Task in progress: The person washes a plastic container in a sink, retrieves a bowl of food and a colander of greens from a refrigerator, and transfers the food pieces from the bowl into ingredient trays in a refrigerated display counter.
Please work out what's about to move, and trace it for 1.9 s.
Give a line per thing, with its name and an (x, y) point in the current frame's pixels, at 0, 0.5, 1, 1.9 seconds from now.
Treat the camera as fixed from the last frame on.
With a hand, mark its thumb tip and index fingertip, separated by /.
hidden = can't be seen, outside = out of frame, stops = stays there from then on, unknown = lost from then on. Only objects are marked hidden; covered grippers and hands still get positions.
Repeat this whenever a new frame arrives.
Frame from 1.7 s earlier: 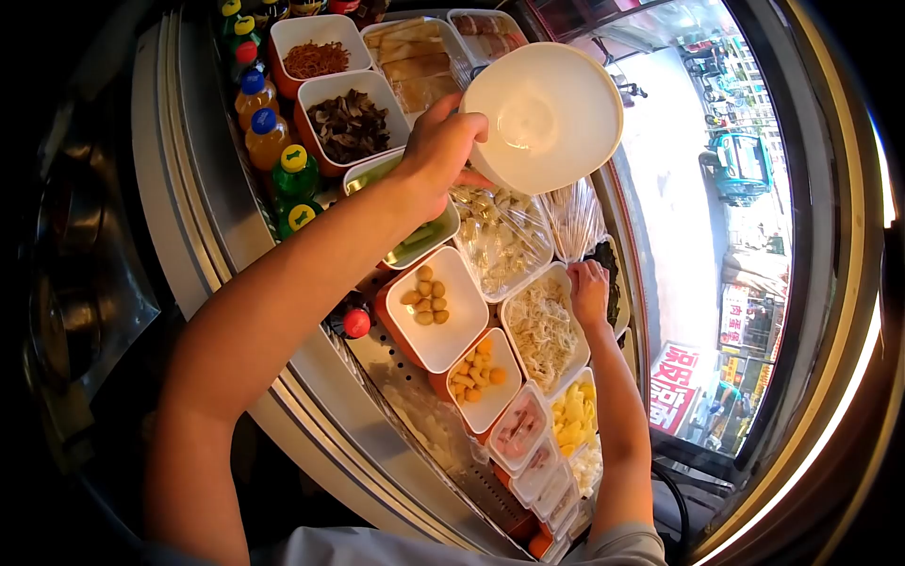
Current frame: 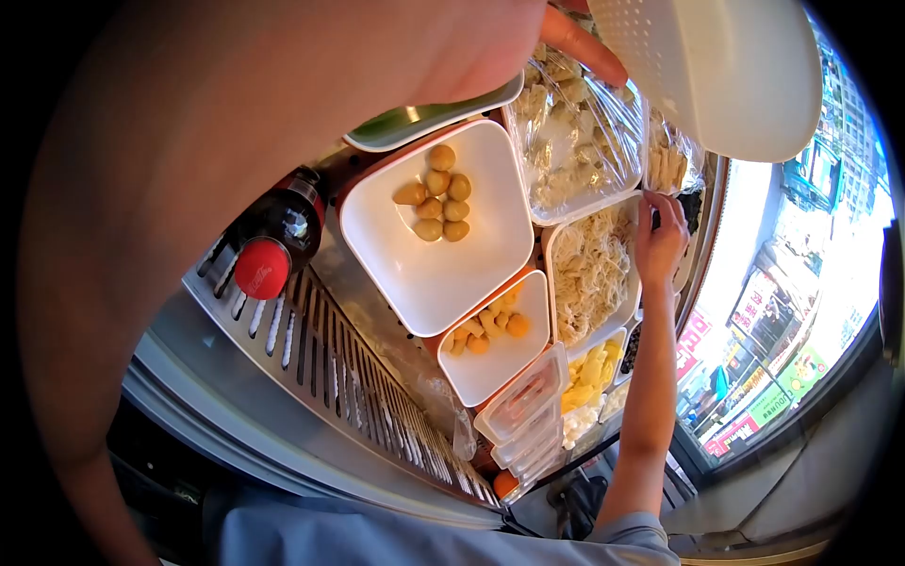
white plastic colander bowl: hidden hidden (759, 248) outside
right hand: (657, 199)/(659, 194) (643, 185)/(648, 183) (633, 339)/(622, 319) outside

